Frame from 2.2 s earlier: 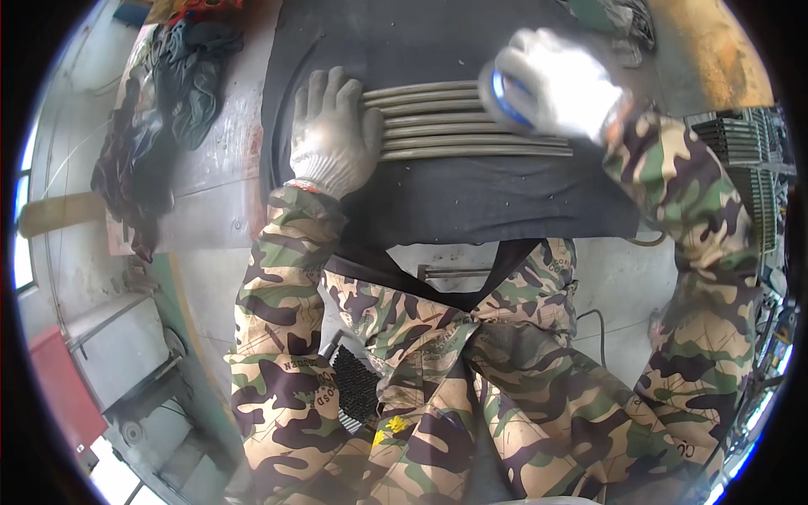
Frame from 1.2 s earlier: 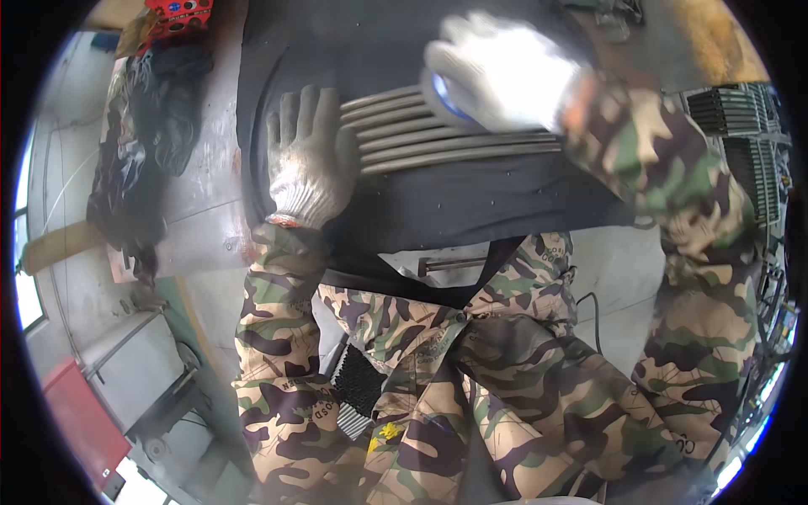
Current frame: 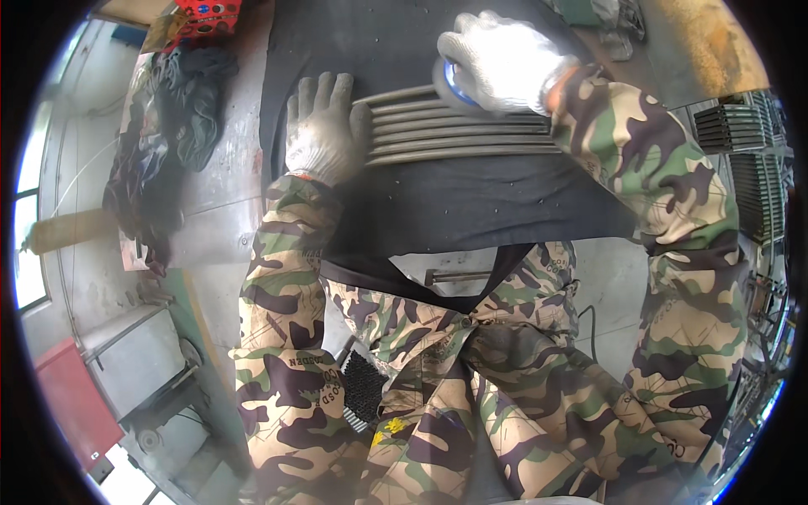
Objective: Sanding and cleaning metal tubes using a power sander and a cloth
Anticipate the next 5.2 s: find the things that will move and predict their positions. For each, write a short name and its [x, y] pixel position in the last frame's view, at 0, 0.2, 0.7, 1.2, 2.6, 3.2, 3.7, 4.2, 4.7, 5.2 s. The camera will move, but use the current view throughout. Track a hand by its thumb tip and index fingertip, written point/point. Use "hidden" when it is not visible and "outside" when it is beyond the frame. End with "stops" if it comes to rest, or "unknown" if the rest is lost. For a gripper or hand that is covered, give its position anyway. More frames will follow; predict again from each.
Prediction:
blue and orange power sander: [457, 83] [466, 63] [619, 88] [638, 93] [631, 92] stops
bunch of metal tubes: [429, 126] [431, 121] [423, 121] [428, 127] [433, 158] [434, 156] [429, 148] [429, 159] [428, 157] [435, 149]
green scouring pad: [578, 13] [578, 13] [578, 13] [578, 13] [578, 13] hidden hidden hidden hidden [536, 88]
left hand: [360, 103]/[344, 72] [359, 101]/[343, 71] [337, 103]/[321, 74] [333, 112]/[314, 82] [363, 210]/[322, 138] [368, 206]/[328, 133] [361, 197]/[326, 128] [365, 206]/[321, 136] [368, 204]/[320, 135] [363, 198]/[324, 128]
right hand: [464, 66]/[452, 48] [460, 41]/[457, 29] [619, 77]/[619, 60] [630, 82]/[635, 71] [581, 31]/[570, 1] [579, 8]/outside [545, 90]/[514, 42] [476, 186]/[461, 102] [440, 188]/[430, 105] [550, 108]/[525, 67]

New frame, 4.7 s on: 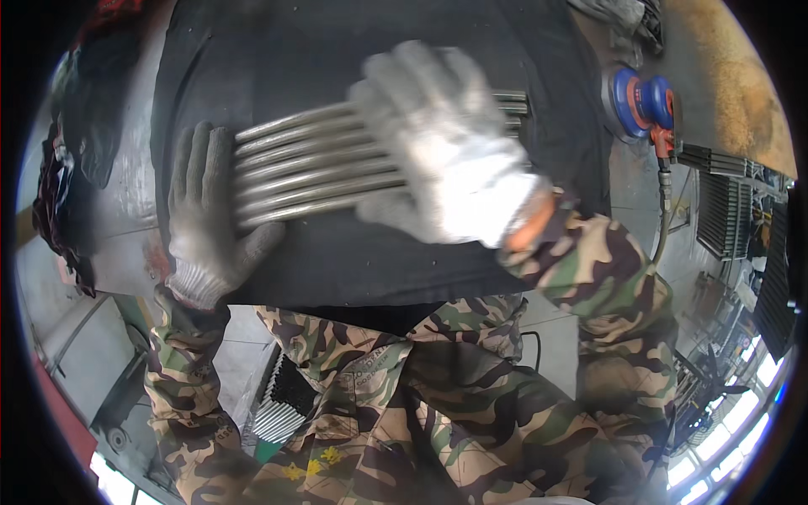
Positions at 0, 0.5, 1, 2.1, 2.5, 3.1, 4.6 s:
green scouring pad: hidden [514, 78] hidden [478, 133] [443, 127] [454, 121] hidden
left hand: [278, 219]/[219, 135] [274, 209]/[223, 125] [276, 211]/[226, 126] [284, 225]/[236, 139] [279, 219]/[235, 138] [276, 218]/[234, 135] [276, 206]/[216, 120]
right hand: [365, 201]/[357, 91] [522, 105]/[497, 48] [458, 150]/[418, 139] [519, 149]/[481, 137] [494, 138]/[461, 125] [515, 148]/[473, 133] [276, 223]/[246, 136]

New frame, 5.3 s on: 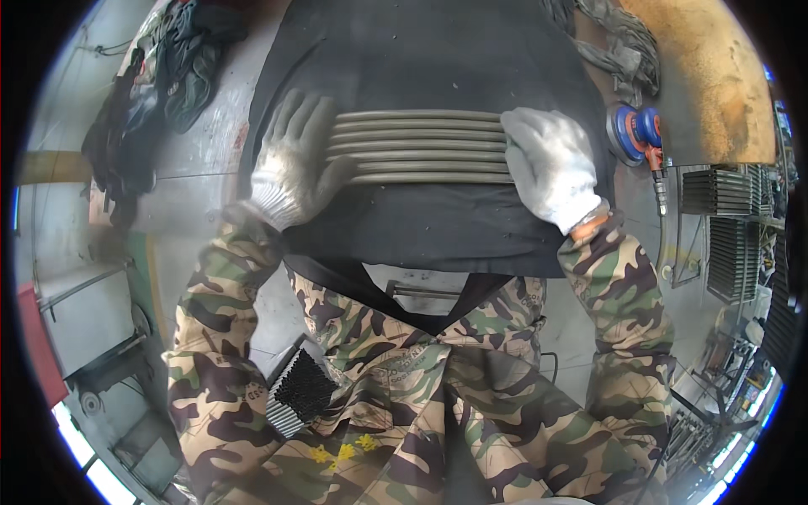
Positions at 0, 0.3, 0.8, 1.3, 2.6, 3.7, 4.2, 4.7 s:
bunch of metal tubes: [419, 148] [406, 148] [420, 153] [412, 159] [432, 149] [424, 136] [460, 133] [428, 131]
left hand: [335, 160]/[325, 100] [345, 159]/[334, 99] [341, 160]/[340, 99] [322, 176]/[318, 117] [336, 155]/[332, 101] [333, 129]/[319, 84] [351, 134]/[330, 74] [359, 119]/[349, 72]
right hand: [511, 161]/[510, 118] [419, 148]/[416, 104] [483, 119]/[478, 90] [445, 129]/[435, 94] [559, 144]/[559, 97] [559, 168]/[561, 119] [356, 187]/[361, 117] [493, 166]/[509, 95]

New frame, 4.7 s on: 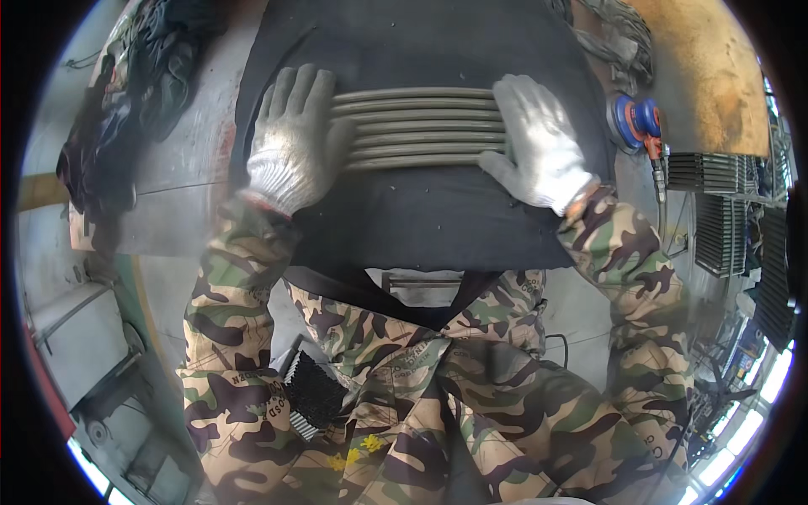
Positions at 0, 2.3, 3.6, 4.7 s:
bunch of metal tubes: [414, 128] [395, 132] [399, 139] [391, 136]
left hand: [342, 121]/[328, 73] [329, 155]/[307, 97] [335, 159]/[319, 96] [327, 147]/[316, 96]
right hand: [482, 159]/[495, 87] [448, 145]/[463, 75] [426, 149]/[428, 90] [448, 137]/[443, 84]

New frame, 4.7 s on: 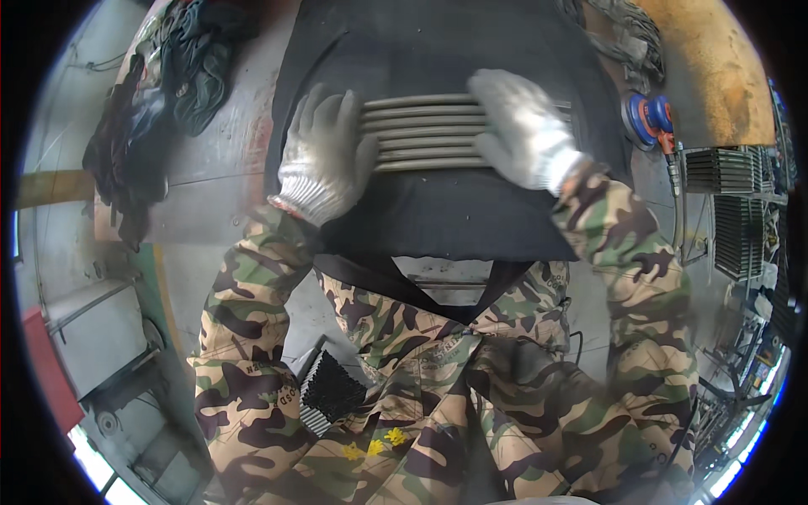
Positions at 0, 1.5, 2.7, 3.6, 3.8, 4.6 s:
bunch of metal tubes: [432, 131] [442, 144] [450, 130] [439, 143] [440, 147] [479, 156]
grey wiping cloth: [631, 43] [631, 43] [631, 43] [631, 43] [631, 43] [656, 55]
left hand: [370, 139]/[361, 91] [357, 165]/[351, 113] [372, 124]/[354, 80] [368, 173]/[354, 110] [368, 176]/[358, 112] [399, 202]/[367, 117]
right hand: [484, 135]/[479, 85] [497, 131]/[493, 90] [578, 133]/[579, 92] [544, 163]/[536, 105] [540, 178]/[528, 109] [649, 71]/[656, 58]

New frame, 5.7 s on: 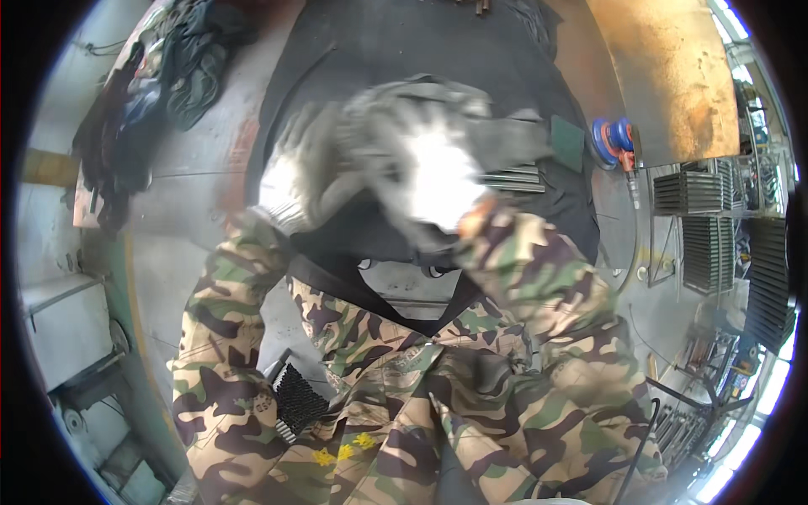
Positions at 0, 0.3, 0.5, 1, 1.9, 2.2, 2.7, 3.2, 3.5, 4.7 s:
bunch of metal tubes: [511, 178] [501, 168] [408, 161] [404, 148] [416, 162] [424, 161] [425, 160] [436, 161] [396, 162] [433, 68]
grey wiping cloth: [423, 133] [407, 133] [494, 143] [486, 143] [526, 139] [553, 132] [567, 91] [567, 91] [567, 91] hidden
left hand: [357, 175]/[336, 107] [328, 176]/[312, 114] [338, 166]/[330, 111] [356, 143]/[342, 90] [331, 173]/[321, 111] [351, 177]/[335, 113] [353, 184]/[332, 118] [334, 187]/[349, 122] [313, 189]/[320, 146] [382, 162]/[374, 147]
right hand: [386, 170]/[386, 120] [377, 188]/[372, 136] [500, 170]/[497, 128] [491, 179]/[484, 121] [537, 168]/[535, 130] [564, 145]/[565, 108] [534, 151]/[541, 89] [504, 194]/[496, 144] [469, 174]/[471, 161] outside

